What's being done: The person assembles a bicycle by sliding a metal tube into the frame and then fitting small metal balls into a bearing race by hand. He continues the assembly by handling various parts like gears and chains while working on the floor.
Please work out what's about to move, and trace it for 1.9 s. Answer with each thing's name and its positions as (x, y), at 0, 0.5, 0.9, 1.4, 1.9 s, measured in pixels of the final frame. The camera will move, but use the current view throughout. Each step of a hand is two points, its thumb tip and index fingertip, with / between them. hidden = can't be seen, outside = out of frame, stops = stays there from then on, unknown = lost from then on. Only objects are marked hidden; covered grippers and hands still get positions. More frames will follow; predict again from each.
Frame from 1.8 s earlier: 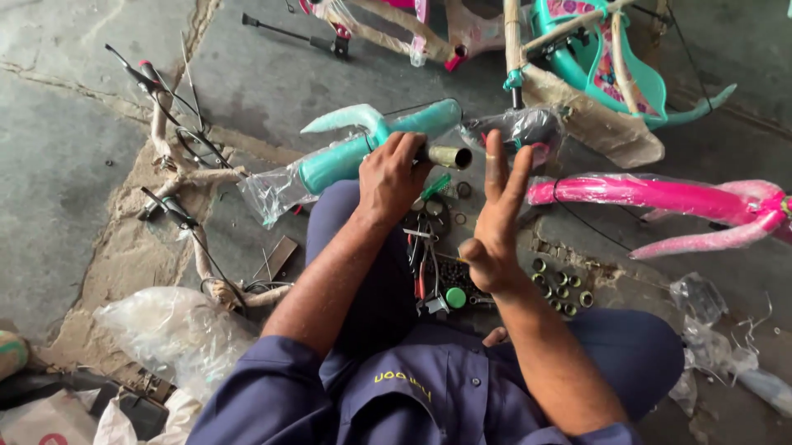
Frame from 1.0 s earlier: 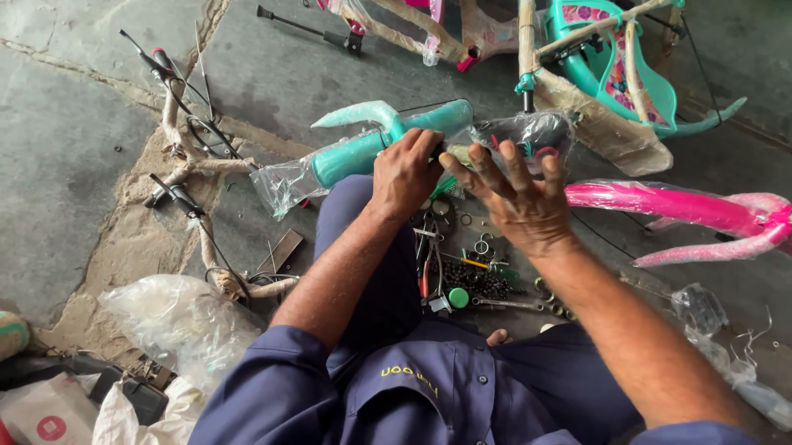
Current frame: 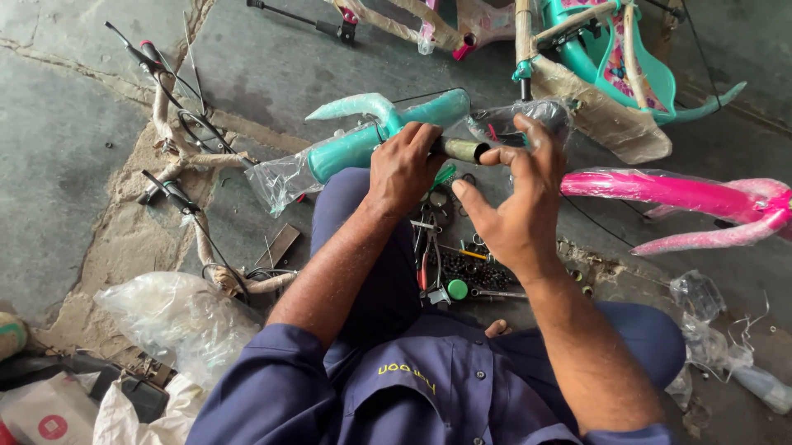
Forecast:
right hand: (459, 185)/(490, 161) (452, 197)/(505, 153) (435, 247)/(488, 164) (427, 212)/(484, 151) (459, 208)/(485, 157)

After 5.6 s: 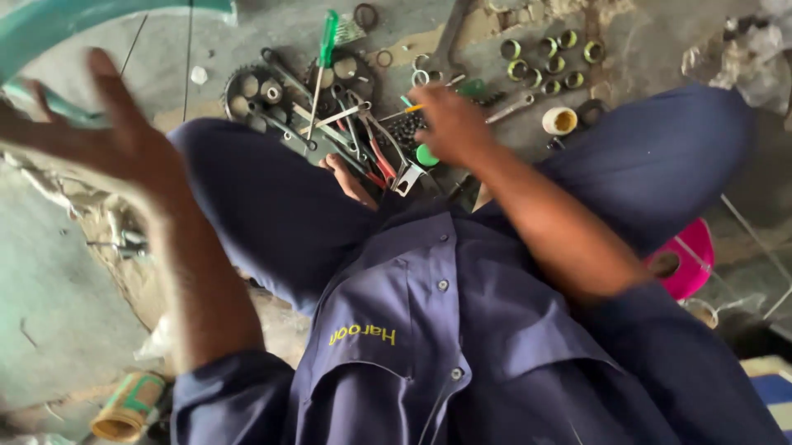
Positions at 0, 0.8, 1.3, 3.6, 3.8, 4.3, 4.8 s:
teal bicycle fork with mudguard and metal steerer tube: (37, 37) outside stops
small jar with green lid: (427, 155) (547, 140) (621, 131) hidden hidden hidden hidden
small clear plastic packet: (350, 31) (350, 31) (350, 31) hidden hidden hidden (367, 55)
yellow and green hand tool: (418, 108) (418, 108) (418, 108) (418, 108) (418, 108) (416, 100) (445, 56)
left hand: (89, 73)/outside (302, 87)/(266, 55) (273, 92)/(251, 59) (327, 18)/outside (316, 41)/(314, 16) (311, 33)/(311, 21) (356, 62)/(359, 39)
right hand: (423, 133)/(416, 93) (409, 132)/(401, 103) (612, 140)/(640, 119) (596, 48)/(623, 22) (392, 77)/(391, 67) (383, 125)/(380, 113) (443, 78)/(438, 56)

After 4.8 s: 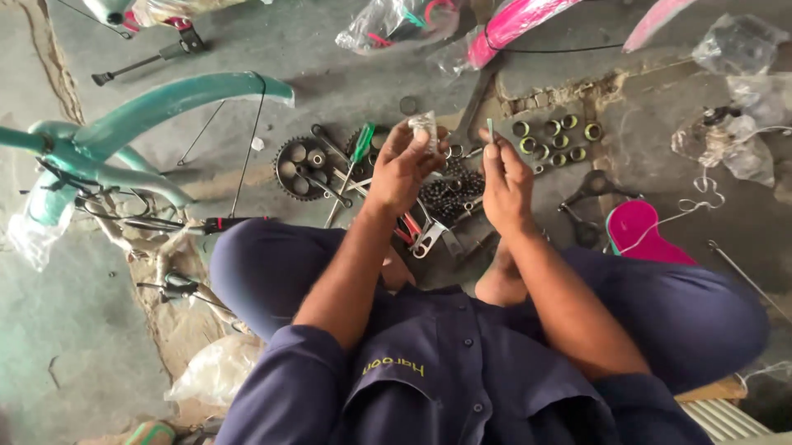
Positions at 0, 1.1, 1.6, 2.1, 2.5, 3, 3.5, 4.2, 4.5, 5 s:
small clear plastic packet: (424, 130) (433, 183) (444, 197) (447, 165) (447, 178) (474, 207) (468, 206) (476, 208) (477, 207) (472, 201)
yellow and green hand tool: (491, 133) hidden hidden hidden (434, 264) stops
handful of small steel balls: hidden hidden hidden hidden hidden hidden hidden (479, 208) (481, 207) (467, 226)
left hand: (421, 138)/(423, 120) (435, 184)/(440, 181) (447, 193)/(452, 183) (453, 181)/(455, 173) (445, 178)/(443, 167) (479, 219)/(473, 196) (478, 219)/(469, 185) (473, 224)/(489, 183) (472, 225)/(492, 188) (465, 207)/(466, 178)
right hand: (490, 150)/(486, 134) (490, 201)/(489, 201) (459, 204)/(461, 216) (513, 174)/(510, 185) (479, 175)/(473, 172) (499, 183)/(487, 169) (519, 190)/(462, 187) (497, 182)/(480, 184) (497, 182)/(483, 183) (470, 203)/(460, 207)

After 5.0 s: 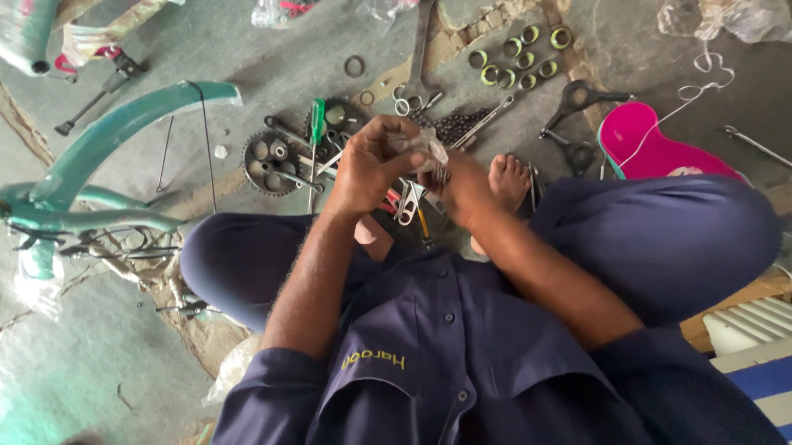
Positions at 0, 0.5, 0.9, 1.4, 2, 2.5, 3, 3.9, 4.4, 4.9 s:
small clear plastic packet: (427, 150) (456, 153) (471, 155) hidden hidden hidden hidden hidden hidden hidden
handful of small steel balls: (441, 174) hidden hidden hidden hidden (479, 148) (479, 147) (476, 146) (487, 148) (483, 150)
round metal bearing cup: hidden hidden hidden (529, 41) (417, 148) (433, 154) (435, 153) stops
left hand: (419, 159)/(415, 126) (445, 157)/(442, 127) (527, 84)/(525, 56) (537, 70)/(540, 55) (425, 162)/(422, 129) (435, 168)/(435, 139) stops
right hand: (439, 149)/(430, 156) (418, 237)/(413, 233) (410, 230)/(409, 224) (404, 224)/(405, 218) (436, 175)/(434, 170) (455, 152)/(449, 145) (455, 152)/(451, 144) (449, 152)/(452, 148) (466, 153)/(457, 146) (459, 154)/(452, 147)

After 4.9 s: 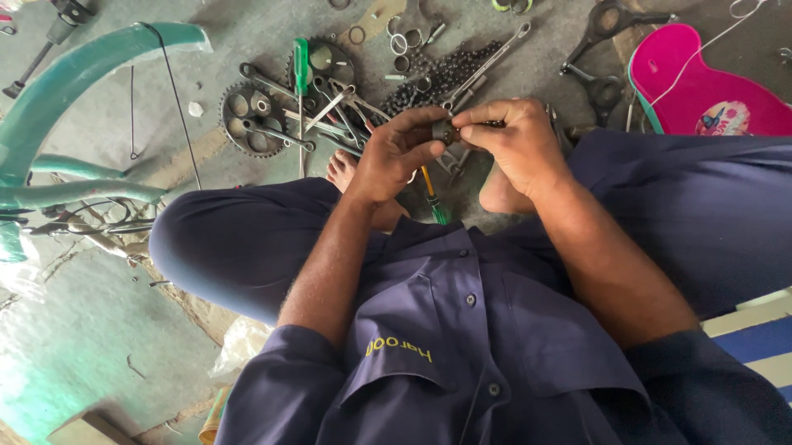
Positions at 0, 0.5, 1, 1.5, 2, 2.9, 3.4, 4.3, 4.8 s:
left hand: (441, 148)/(443, 113) (439, 149)/(441, 116) (439, 149)/(444, 119) (433, 138)/(443, 120) (432, 135)/(440, 125) (439, 145)/(443, 120) (436, 140)/(442, 120) stops

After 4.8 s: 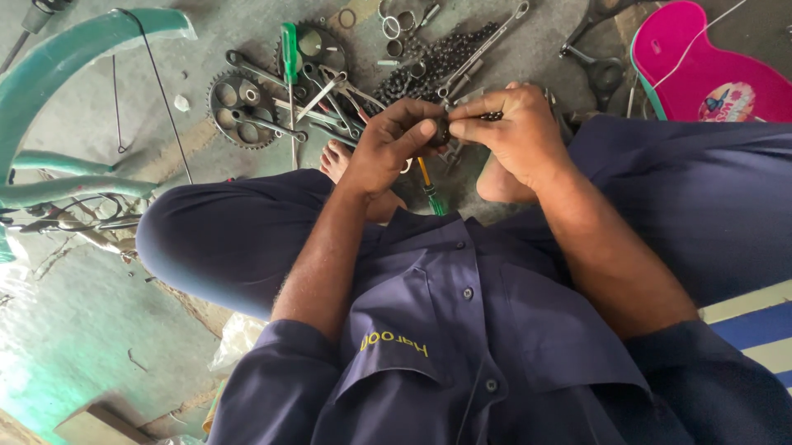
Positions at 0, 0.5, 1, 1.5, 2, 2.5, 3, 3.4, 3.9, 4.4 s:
round metal bearing cup: (437, 130) (434, 131) (436, 133) (422, 128) (419, 23) outside stops
round metal bearing cup: hidden hidden hidden hidden hidden hidden outside (379, 110) (389, 130) (392, 130)
left hand: (429, 124)/(439, 113) (424, 118)/(439, 116) (426, 119)/(440, 120) (412, 123)/(422, 106) (430, 39)/(421, 7) outside outside (378, 107)/(386, 80) (381, 121)/(395, 108) (383, 119)/(396, 114)
right hand: (458, 128)/(456, 119) (468, 126)/(463, 116) (457, 131)/(452, 122) (457, 136)/(467, 126) (409, 203)/(411, 194) (409, 182)/(414, 179) (415, 181)/(409, 179) (422, 152)/(422, 143) (422, 122)/(412, 114) (412, 126)/(405, 115)

